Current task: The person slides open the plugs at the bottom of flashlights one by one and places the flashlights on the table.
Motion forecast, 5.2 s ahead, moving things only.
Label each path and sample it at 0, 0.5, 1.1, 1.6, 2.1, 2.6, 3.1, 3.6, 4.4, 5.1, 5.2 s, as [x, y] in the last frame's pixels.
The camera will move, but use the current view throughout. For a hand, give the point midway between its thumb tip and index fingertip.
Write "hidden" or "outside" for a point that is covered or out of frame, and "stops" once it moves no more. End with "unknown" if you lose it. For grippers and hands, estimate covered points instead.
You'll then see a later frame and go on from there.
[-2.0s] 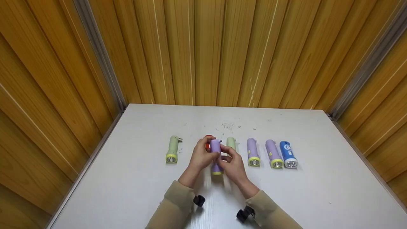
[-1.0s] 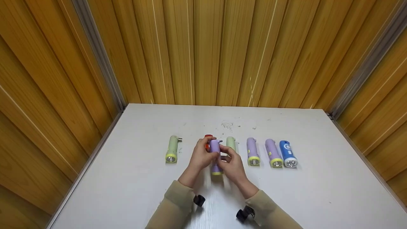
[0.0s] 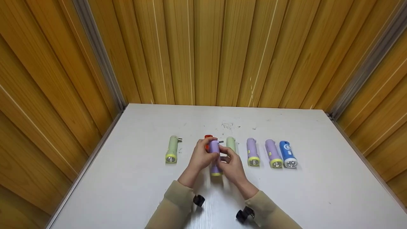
purple flashlight with yellow rim: [215, 156] [215, 156] [215, 157] [215, 157] [215, 156] [217, 155] [219, 152] [219, 153] [216, 150] [211, 147] [211, 147]
left hand: [221, 150] [221, 149] [221, 149] [221, 149] [221, 148] [220, 146] [223, 147] [222, 148] [219, 145] [214, 142] [215, 142]

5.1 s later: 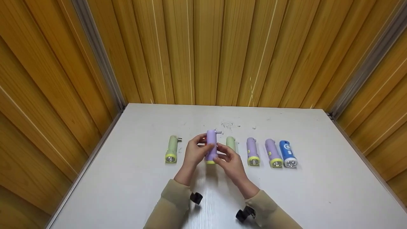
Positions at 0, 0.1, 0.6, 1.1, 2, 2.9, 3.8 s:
purple flashlight with yellow rim: [211, 146] [211, 146] [210, 147] [206, 146] [195, 145] [189, 147] [187, 148]
left hand: [214, 142] [214, 142] [214, 142] [209, 141] [198, 140] [189, 145] [189, 152]
right hand: [219, 153] [218, 153] [218, 154] [213, 152] [202, 150] [194, 151] [192, 152]

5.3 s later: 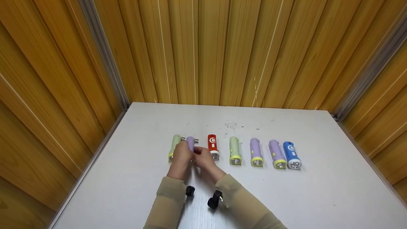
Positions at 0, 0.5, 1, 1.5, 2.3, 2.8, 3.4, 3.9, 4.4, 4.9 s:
red flashlight with white logo: [213, 147] [213, 147] [213, 147] [213, 147] [213, 147] [213, 147] [214, 147] [214, 145] [220, 144] [226, 147]
left hand: [193, 153] [194, 152] [194, 152] [194, 141] [210, 145] [215, 147] [217, 149] [219, 147] [223, 145] [227, 149]
right hand: [194, 153] [197, 151] [198, 149] [204, 145] [219, 141] [221, 142] [219, 146] [221, 145] [226, 143] [231, 145]

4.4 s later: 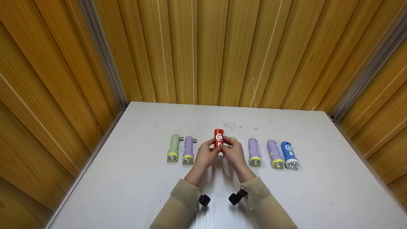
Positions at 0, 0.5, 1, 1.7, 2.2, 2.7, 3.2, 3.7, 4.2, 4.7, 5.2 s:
red flashlight with white logo: [219, 142] [224, 146] [229, 148] [230, 148] [230, 149] [230, 149] [230, 148] [230, 148] [228, 149] [224, 152] [221, 154]
left hand: [222, 145] [226, 148] [229, 151] [231, 152] [231, 152] [231, 152] [231, 152] [231, 152] [228, 149] [223, 145] [221, 143]
right hand: [225, 143] [229, 145] [234, 147] [235, 147] [235, 148] [235, 148] [235, 148] [234, 147] [233, 148] [228, 150] [225, 152]

